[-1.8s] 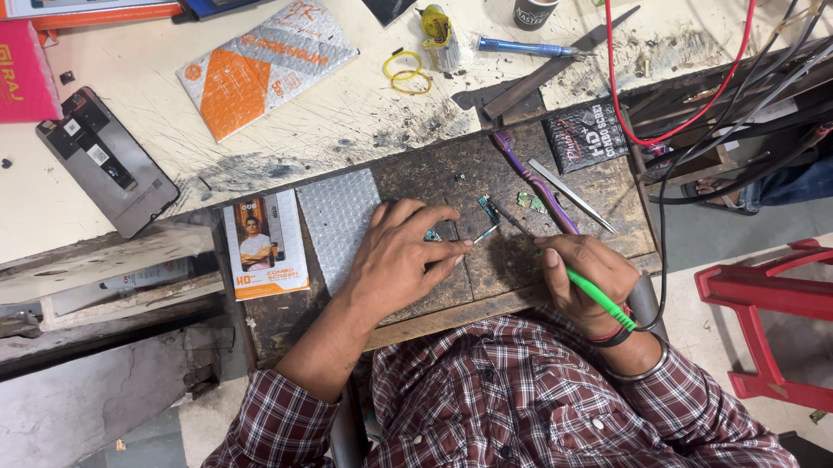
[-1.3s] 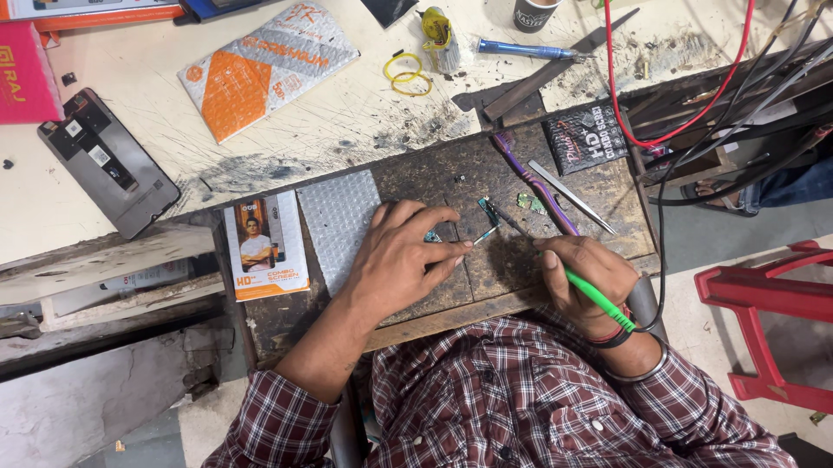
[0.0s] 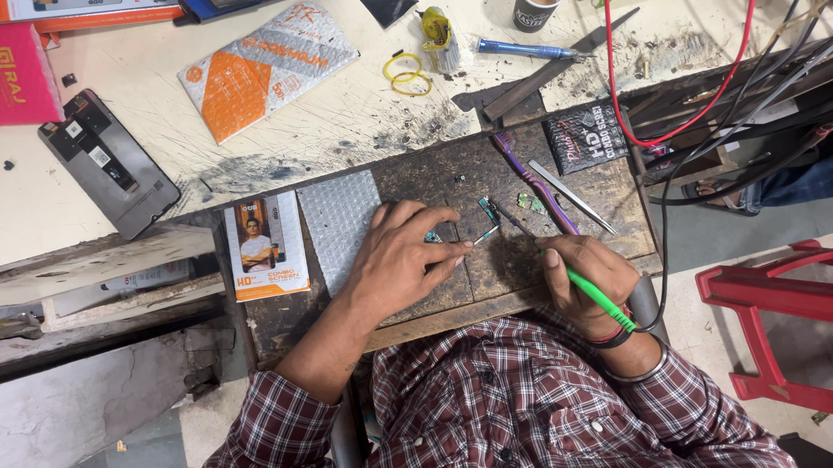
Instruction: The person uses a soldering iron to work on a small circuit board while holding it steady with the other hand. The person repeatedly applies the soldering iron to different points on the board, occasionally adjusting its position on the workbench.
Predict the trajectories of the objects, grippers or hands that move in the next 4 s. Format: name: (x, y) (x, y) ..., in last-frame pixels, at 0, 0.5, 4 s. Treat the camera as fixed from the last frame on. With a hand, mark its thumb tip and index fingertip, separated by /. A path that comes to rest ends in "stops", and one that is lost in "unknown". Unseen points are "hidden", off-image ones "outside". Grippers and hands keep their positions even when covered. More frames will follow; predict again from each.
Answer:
left hand: (458, 265)/(462, 256) (457, 265)/(461, 255) outside

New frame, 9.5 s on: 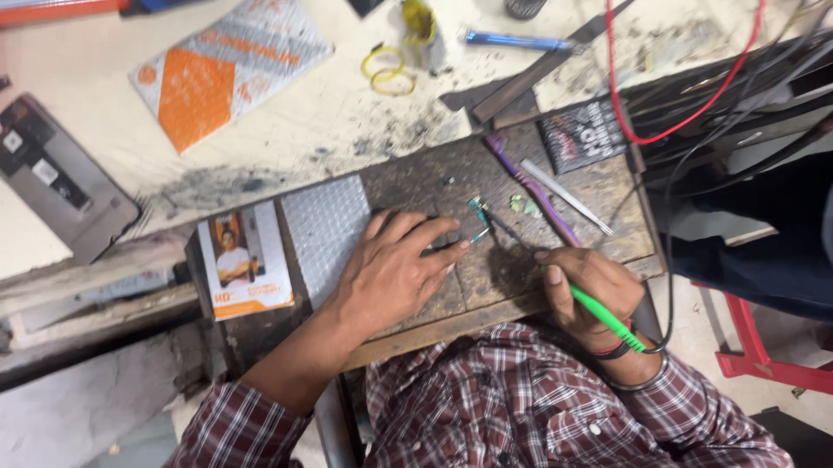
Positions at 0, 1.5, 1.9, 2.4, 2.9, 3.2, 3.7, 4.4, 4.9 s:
right hand: (550, 260)/(549, 257) (567, 258)/(561, 252) (562, 259)/(557, 257) (555, 257)/(553, 256) (554, 257)/(554, 255) (551, 254)/(550, 251) stops

